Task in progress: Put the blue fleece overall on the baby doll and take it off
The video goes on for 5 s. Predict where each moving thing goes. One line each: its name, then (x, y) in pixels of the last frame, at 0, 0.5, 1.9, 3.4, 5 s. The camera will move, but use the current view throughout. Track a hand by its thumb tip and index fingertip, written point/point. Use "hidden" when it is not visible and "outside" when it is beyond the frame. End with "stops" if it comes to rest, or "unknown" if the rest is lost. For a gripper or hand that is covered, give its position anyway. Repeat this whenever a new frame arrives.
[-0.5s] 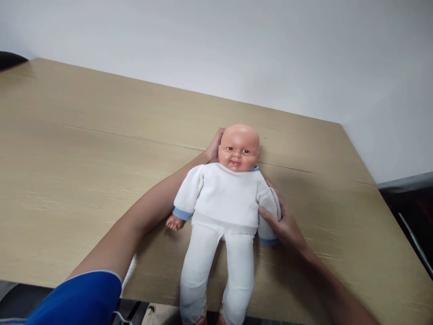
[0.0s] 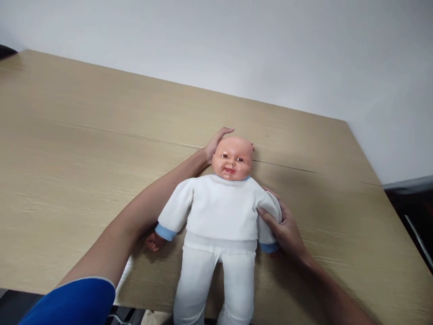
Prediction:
baby doll in white outfit: (222, 226) (223, 222) (227, 187) (227, 181) (205, 281)
left hand: (233, 126)/(250, 148) (238, 120)/(249, 144) (242, 105)/(249, 125) (231, 115)/(228, 121) outside
right hand: (257, 206)/(260, 190) (257, 206)/(261, 189) (257, 213)/(273, 186) (258, 206)/(278, 181) (261, 304)/(259, 289)

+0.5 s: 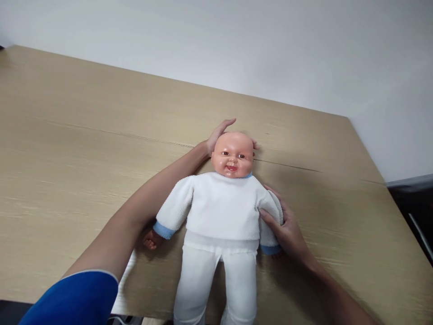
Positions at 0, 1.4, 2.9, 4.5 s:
baby doll in white outfit: (223, 224) (227, 188) (227, 181) (203, 293)
left hand: (237, 117)/(249, 142) (241, 101)/(249, 123) (231, 112)/(227, 119) outside
right hand: (258, 208)/(262, 189) (258, 214)/(274, 186) (259, 207)/(279, 181) (263, 306)/(260, 290)

